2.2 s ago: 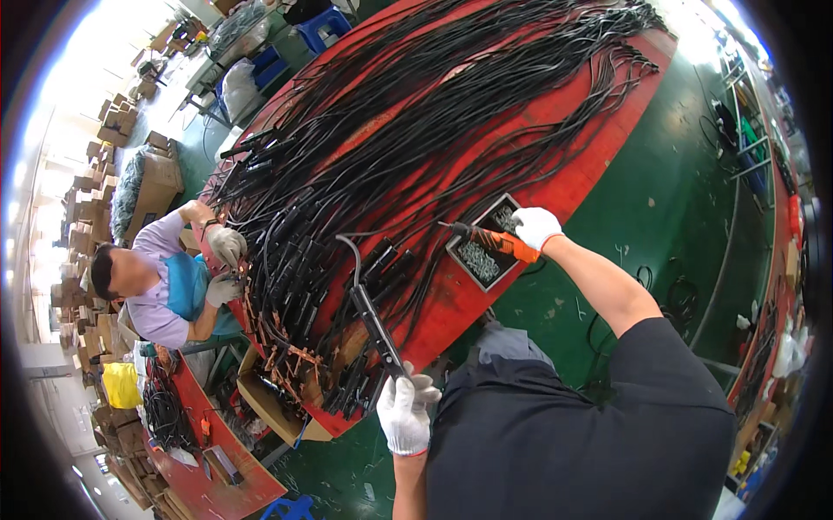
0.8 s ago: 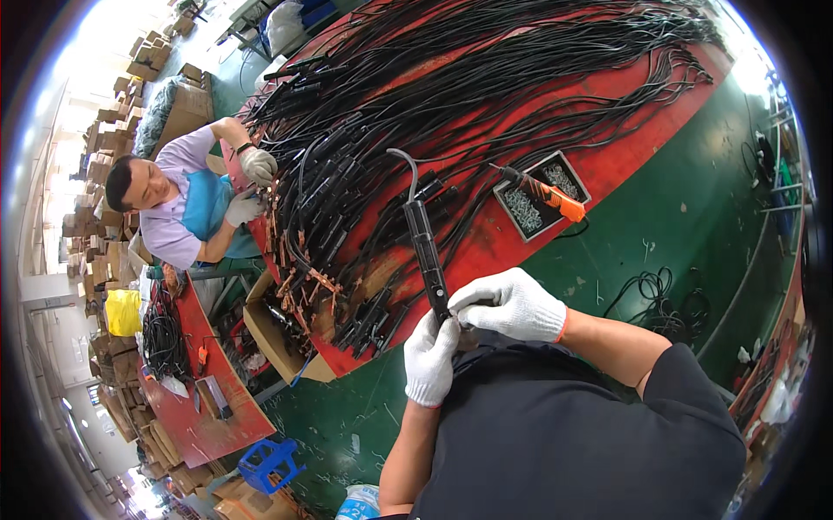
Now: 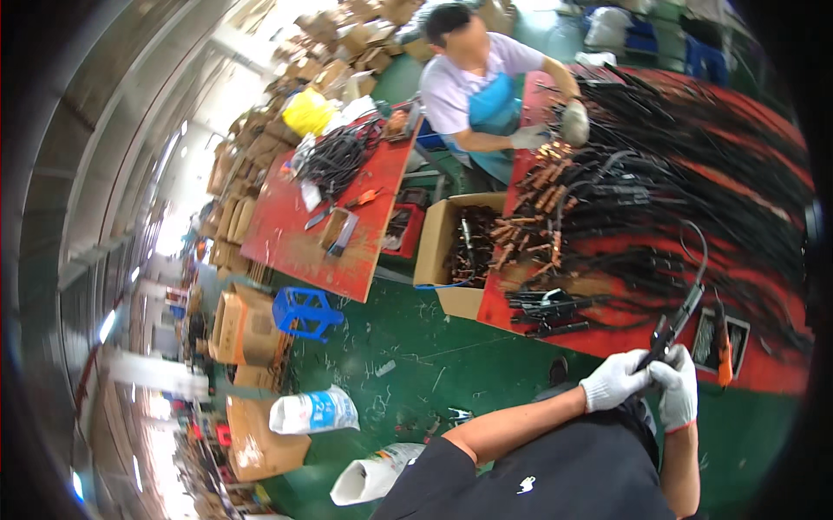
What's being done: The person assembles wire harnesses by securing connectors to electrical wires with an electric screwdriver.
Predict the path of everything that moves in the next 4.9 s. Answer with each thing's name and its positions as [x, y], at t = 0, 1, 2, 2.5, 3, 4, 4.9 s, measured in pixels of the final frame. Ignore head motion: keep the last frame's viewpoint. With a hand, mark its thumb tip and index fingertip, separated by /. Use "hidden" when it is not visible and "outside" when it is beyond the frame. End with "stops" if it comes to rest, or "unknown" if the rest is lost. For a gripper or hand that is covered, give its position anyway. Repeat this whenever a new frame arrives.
orange electric screwdriver: [722, 348] [722, 348] [731, 366] [762, 404] [739, 373] [736, 399] [734, 396]
black connector handle with cable: [674, 328] [635, 296] [655, 298] [666, 303] [639, 293] [658, 309] [663, 319]
left hand: [652, 371]/[656, 362] [616, 341]/[622, 340] [638, 353]/[640, 345] [634, 354]/[639, 347] [616, 344]/[620, 338] [634, 360]/[635, 354] [638, 367]/[638, 361]
right hand: [655, 368]/[662, 357] [694, 345]/[687, 342] [750, 363]/[745, 356] [769, 414]/[787, 385] [751, 402]/[763, 333] [725, 409]/[741, 385] [720, 400]/[736, 374]

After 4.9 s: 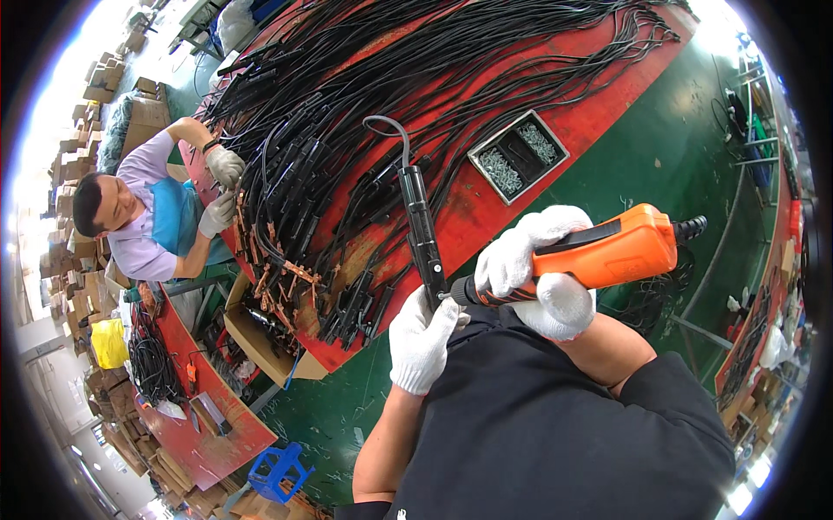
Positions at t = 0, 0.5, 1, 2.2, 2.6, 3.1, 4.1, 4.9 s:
orange electric screwdriver: [573, 260] [555, 292] [582, 207] [505, 207] [559, 239] [548, 271] [554, 288] [546, 196]
black connector handle with cable: [423, 234] [448, 242] [440, 239] [408, 261] [403, 260] [399, 262] [403, 263] [392, 317]
left hand: [447, 301]/[446, 288] [452, 299]/[457, 293] [451, 305]/[455, 296] [382, 275]/[430, 270] [378, 272]/[419, 265] [374, 279]/[415, 287] [382, 280]/[420, 300] [380, 333]/[382, 343]
right hand: [550, 293]/[546, 234] [471, 306]/[480, 285] [576, 218]/[552, 179] [486, 229]/[454, 205] [589, 230]/[542, 184] [555, 290]/[536, 220] [479, 301]/[500, 263] [575, 155]/[559, 142]

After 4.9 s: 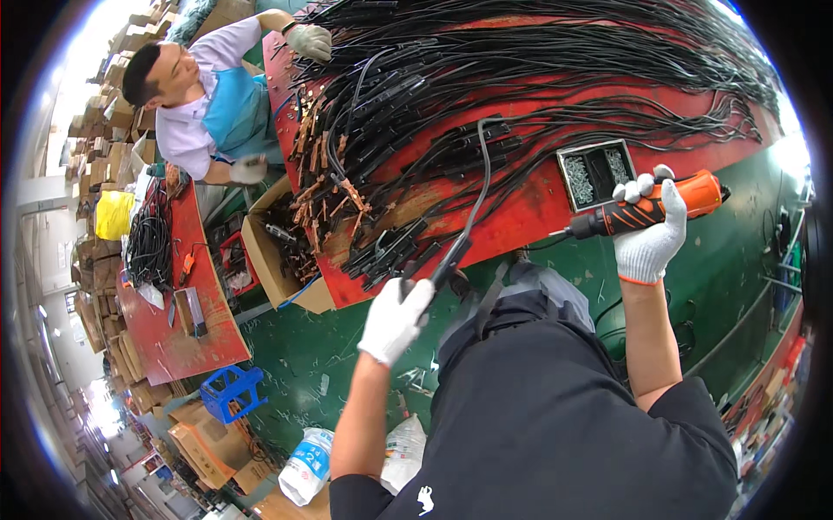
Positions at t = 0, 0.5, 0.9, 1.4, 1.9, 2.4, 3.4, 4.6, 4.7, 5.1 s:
orange electric screwdriver: [644, 209] [629, 217] [630, 224] [616, 192] [605, 184] [611, 187] [606, 179] stops
black connector handle with cable: [441, 270] [360, 255] hidden hidden hidden hidden hidden hidden hidden hidden
left hand: [425, 282]/[419, 293] [356, 266]/[346, 266] [351, 253]/[344, 252] [356, 246]/[346, 238] [359, 246]/[348, 243] [372, 230]/[358, 229] [360, 216]/[352, 213] [361, 227]/[344, 224] [371, 228]/[353, 229] [373, 218]/[357, 219]
right hand: [671, 188]/[662, 172] [646, 189]/[640, 192] [645, 194]/[636, 202] [624, 171]/[617, 182] [614, 169]/[608, 176] [624, 174]/[620, 191] [580, 182]/[584, 182] [392, 196]/[396, 190] stops

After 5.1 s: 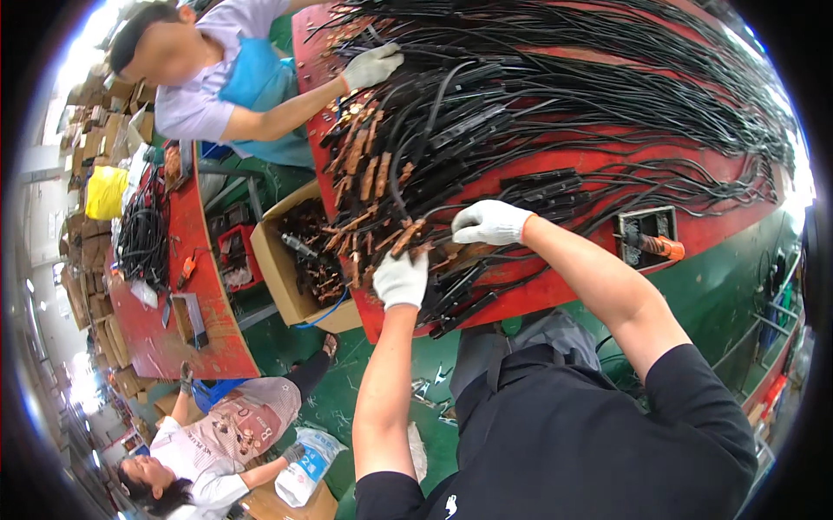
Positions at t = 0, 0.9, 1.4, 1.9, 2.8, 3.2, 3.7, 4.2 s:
black connector handle with cable: hidden [562, 193] [540, 253] [503, 327] [534, 325] [583, 317] [601, 329] [600, 332]
copper clamp with black lever: [416, 253] [499, 335] [485, 397] [476, 393] [526, 377] [548, 369] [576, 385] hidden
left hand: [427, 252]/[405, 248] [500, 344]/[488, 320] [467, 403]/[482, 384] [462, 393]/[480, 389] [512, 369]/[503, 350] [550, 340]/[565, 345] [584, 348]/[592, 325] [576, 344]/[587, 313]
right hand: [460, 239]/[460, 233] [587, 184]/[558, 192] [535, 251]/[527, 252] [504, 328]/[490, 324] [555, 280]/[545, 291] [600, 260]/[595, 258] [619, 270]/[613, 272] [630, 268]/[619, 276]

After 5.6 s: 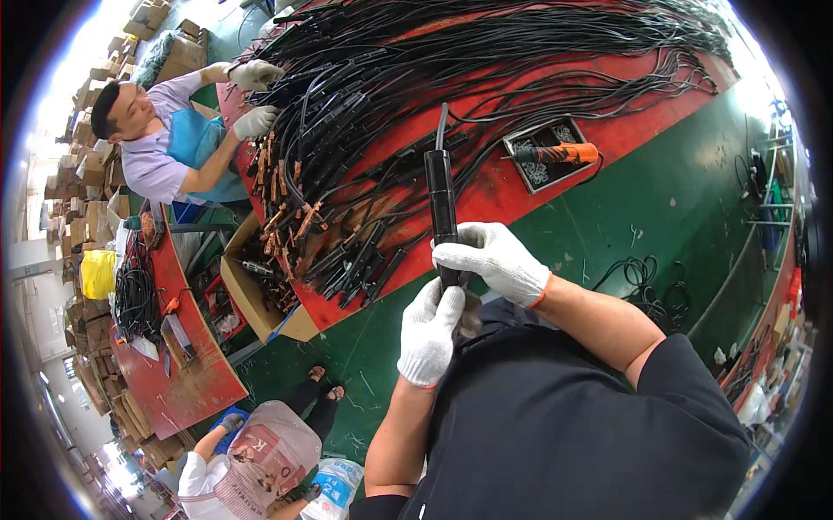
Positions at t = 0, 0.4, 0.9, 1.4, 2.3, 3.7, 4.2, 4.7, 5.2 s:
black connector handle with cable: [442, 217] [455, 228] [443, 233] [439, 220] [438, 210] [437, 194] [428, 206] [432, 198] [443, 195]
left hand: [454, 288]/[468, 285] [466, 304]/[476, 300] [469, 308]/[475, 300] [465, 302]/[468, 291] [462, 292]/[465, 285] [476, 247]/[475, 239] [465, 256]/[469, 249] [472, 255]/[469, 247] [479, 258]/[479, 251]
right hand: [441, 253]/[438, 256] [456, 245]/[453, 266] [442, 268]/[441, 264] [435, 256]/[438, 259] [439, 243]/[439, 249] [565, 137]/[566, 135] [566, 135]/[567, 132] [513, 159]/[503, 152] [487, 222]/[471, 219]

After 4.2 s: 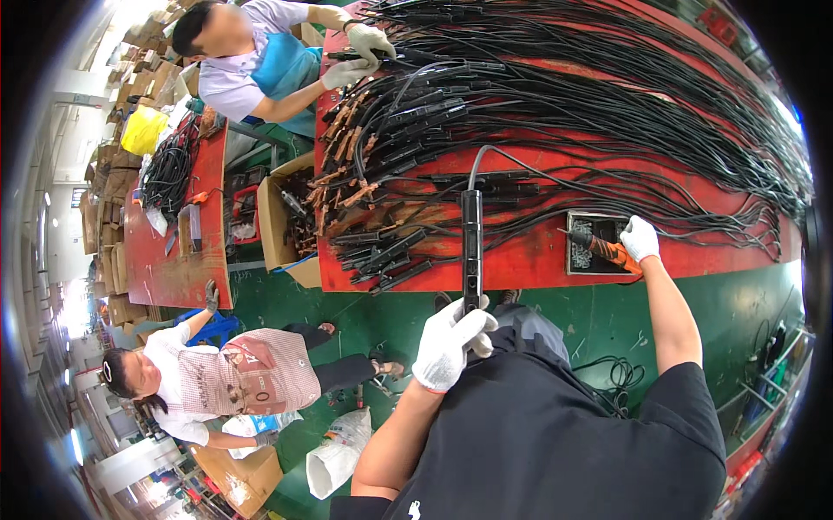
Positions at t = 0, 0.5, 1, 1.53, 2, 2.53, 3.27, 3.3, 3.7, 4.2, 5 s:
black connector handle with cable: [471, 251] [478, 245] [488, 252] [485, 261] [494, 261] [470, 253] [482, 256] [481, 257] [479, 257] [492, 265] [484, 262]
left hand: [479, 313]/[486, 304] [485, 314]/[487, 303] [489, 320]/[492, 311] [486, 329]/[489, 321] [486, 329]/[488, 320] [466, 321]/[474, 309] [479, 329]/[486, 314] [479, 329]/[486, 315] [476, 328]/[482, 315] [484, 336]/[492, 325] [481, 336]/[487, 332]
right hand: [626, 232]/[629, 230] [565, 247]/[561, 235] [512, 300]/[500, 289] [488, 331]/[477, 322] [480, 325]/[490, 307] [580, 271]/[582, 266] [577, 259]/[579, 260] [577, 260]/[579, 259] [555, 272]/[552, 262] [495, 315]/[490, 305] [481, 306]/[485, 275]

